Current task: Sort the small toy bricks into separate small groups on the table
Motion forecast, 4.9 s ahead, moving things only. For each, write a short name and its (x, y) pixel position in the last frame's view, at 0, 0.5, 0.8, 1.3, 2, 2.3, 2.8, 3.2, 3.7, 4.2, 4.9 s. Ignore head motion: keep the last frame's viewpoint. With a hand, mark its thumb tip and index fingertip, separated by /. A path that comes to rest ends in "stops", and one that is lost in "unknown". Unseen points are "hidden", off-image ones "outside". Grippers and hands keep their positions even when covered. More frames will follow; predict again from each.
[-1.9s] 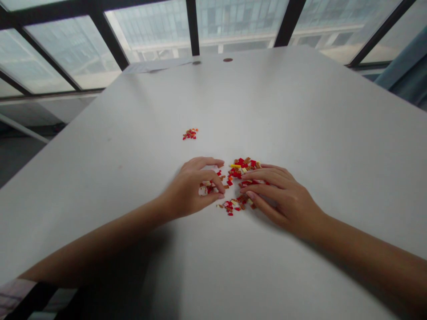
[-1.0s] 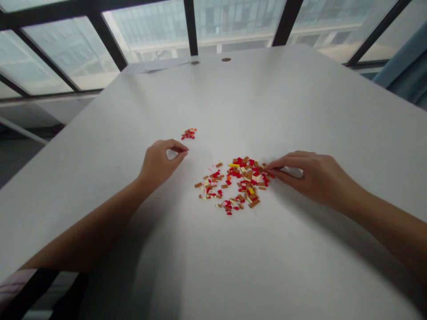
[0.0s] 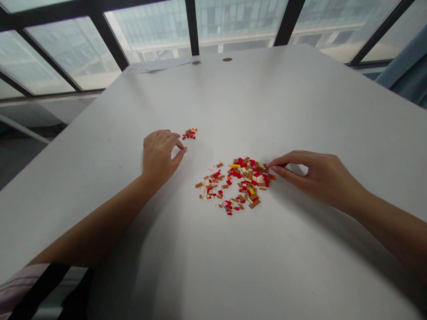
tiny red brick: (185, 148) (182, 137) stops
tiny brown brick: hidden hidden hidden hidden hidden (260, 170) (243, 189) (237, 199) (205, 162) (189, 151) (189, 150)
left hand: (185, 148)/(184, 149) (185, 150)/(186, 143) (185, 150)/(188, 145) (186, 151)/(188, 145) (186, 151)/(187, 145) (186, 151)/(187, 145) (224, 184)/(224, 178) (237, 197)/(235, 197) (201, 161)/(201, 163) (184, 147)/(184, 150) (186, 150)/(188, 149)
right hand: (273, 168)/(267, 169) (272, 168)/(265, 170) (268, 174)/(258, 174) (267, 170)/(258, 168) (264, 169)/(257, 172) (264, 169)/(260, 172) (250, 188)/(246, 188) (246, 196)/(240, 198) (249, 181)/(241, 174) (250, 175)/(241, 169) (251, 173)/(245, 172)

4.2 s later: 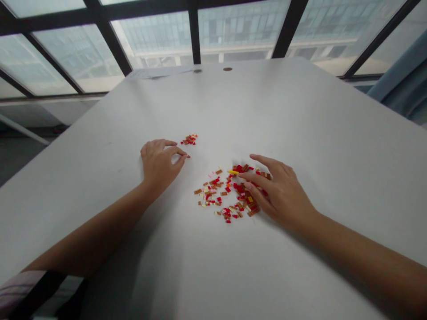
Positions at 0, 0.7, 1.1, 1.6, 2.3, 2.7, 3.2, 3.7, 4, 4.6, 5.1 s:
tiny brown brick: (189, 157) (188, 157) (187, 155) (187, 155) (188, 149) (188, 147) (188, 146) (188, 146) (188, 146) hidden hidden
tiny reddish-brown brick: hidden hidden hidden hidden hidden (246, 180) (238, 190) (233, 198) (232, 199) (186, 153) (186, 155)
left hand: (184, 154)/(184, 156) (186, 156)/(187, 156) (184, 154)/(185, 156) (185, 153)/(182, 157) (185, 159)/(186, 149) (184, 158)/(186, 148) (217, 185)/(215, 189) (231, 198)/(230, 195) (228, 194)/(228, 194) (182, 152)/(184, 153) (182, 156)/(187, 155)
right hand: (247, 184)/(239, 177) (249, 181)/(242, 179) (246, 183)/(243, 182) (248, 183)/(246, 183) (248, 183)/(245, 183) (250, 181)/(247, 182) (243, 187)/(243, 189) (236, 196)/(237, 198) (238, 194)/(235, 197) (241, 189)/(234, 184) (244, 188)/(235, 185)

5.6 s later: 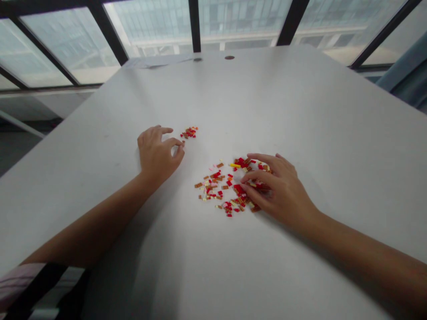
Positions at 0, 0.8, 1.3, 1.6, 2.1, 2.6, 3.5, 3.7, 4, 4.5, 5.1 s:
tiny brown brick: (241, 183) (239, 189) (235, 194) (235, 194) (225, 176) (193, 147) hidden hidden hidden hidden hidden
tiny red brick: hidden hidden hidden hidden hidden hidden (237, 185) (234, 193) (233, 191) (225, 180) (185, 143)
left hand: (179, 145)/(182, 145) (228, 190)/(225, 184) (235, 191)/(232, 190) (233, 191)/(232, 189) (222, 174)/(219, 174) (188, 150)/(188, 143) (225, 183)/(221, 180) (234, 193)/(229, 188) (231, 190)/(228, 189) (220, 177)/(220, 177) (180, 146)/(180, 146)
right hand: (245, 184)/(243, 184) (242, 186)/(244, 186) (237, 192)/(242, 194) (239, 191)/(241, 192) (245, 182)/(238, 176) (246, 180)/(242, 177) (242, 184)/(240, 184) (239, 191)/(238, 191) (238, 190)/(238, 189) (241, 187)/(238, 185) (244, 184)/(241, 185)

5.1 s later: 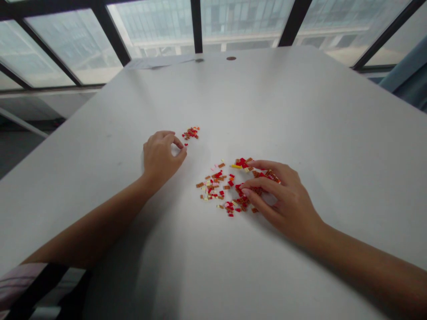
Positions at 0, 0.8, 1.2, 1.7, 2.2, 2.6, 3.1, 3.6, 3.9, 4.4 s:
long yellow brick: (236, 166) (237, 169) (237, 173) (238, 178) (245, 179) (251, 179) (250, 174) stops
left hand: (182, 147)/(181, 148) (185, 152)/(187, 150) stops
right hand: (247, 187)/(243, 188) (254, 179)/(245, 173) (251, 182)/(241, 174) (248, 181)/(241, 168) (247, 188)/(236, 176) (257, 179)/(243, 172) (251, 195)/(239, 190) (253, 192)/(242, 189) (248, 192)/(235, 187) (252, 189)/(240, 188)

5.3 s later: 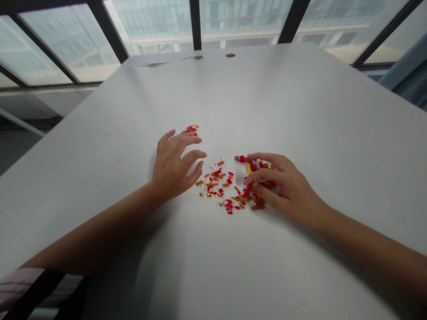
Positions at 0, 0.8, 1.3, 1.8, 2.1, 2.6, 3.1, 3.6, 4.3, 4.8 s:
small bright red brick: hidden hidden (245, 187) (244, 182) (237, 189) (231, 181) (190, 149) (200, 136) stops
left hand: (200, 160)/(203, 158) (200, 161)/(203, 159) (201, 161)/(204, 161) (224, 182)/(220, 176) (239, 191)/(232, 185) (228, 178)/(226, 177) (187, 149)/(187, 147) (185, 144)/(186, 141) (203, 165)/(206, 155) (205, 169)/(210, 158)
right hand: (259, 183)/(245, 186) (251, 183)/(249, 183) (253, 186)/(245, 187) (249, 181)/(245, 181) (241, 186)/(239, 185) (246, 184)/(236, 179) (248, 183)/(240, 171) (249, 182)/(242, 169) (248, 194)/(241, 192) (255, 203)/(245, 201)

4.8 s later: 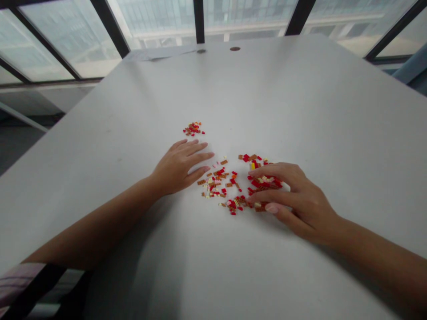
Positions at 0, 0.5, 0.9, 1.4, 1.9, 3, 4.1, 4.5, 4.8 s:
small brown brick: hidden hidden hidden hidden hidden hidden (256, 189) (252, 188) (240, 201)
left hand: (208, 168)/(213, 156) (207, 167)/(213, 157) (207, 167)/(212, 157) (207, 167)/(212, 157) (207, 167)/(212, 156) (207, 167)/(212, 157) (208, 168)/(213, 157) (216, 176)/(217, 171) (239, 206)/(235, 202)
right hand: (262, 206)/(250, 203) (267, 188)/(260, 190) (264, 195)/(255, 196) (270, 185)/(258, 186) (271, 181)/(263, 186) (273, 174)/(267, 188) (261, 187)/(258, 189) (258, 188)/(253, 190) (246, 201)/(245, 204)

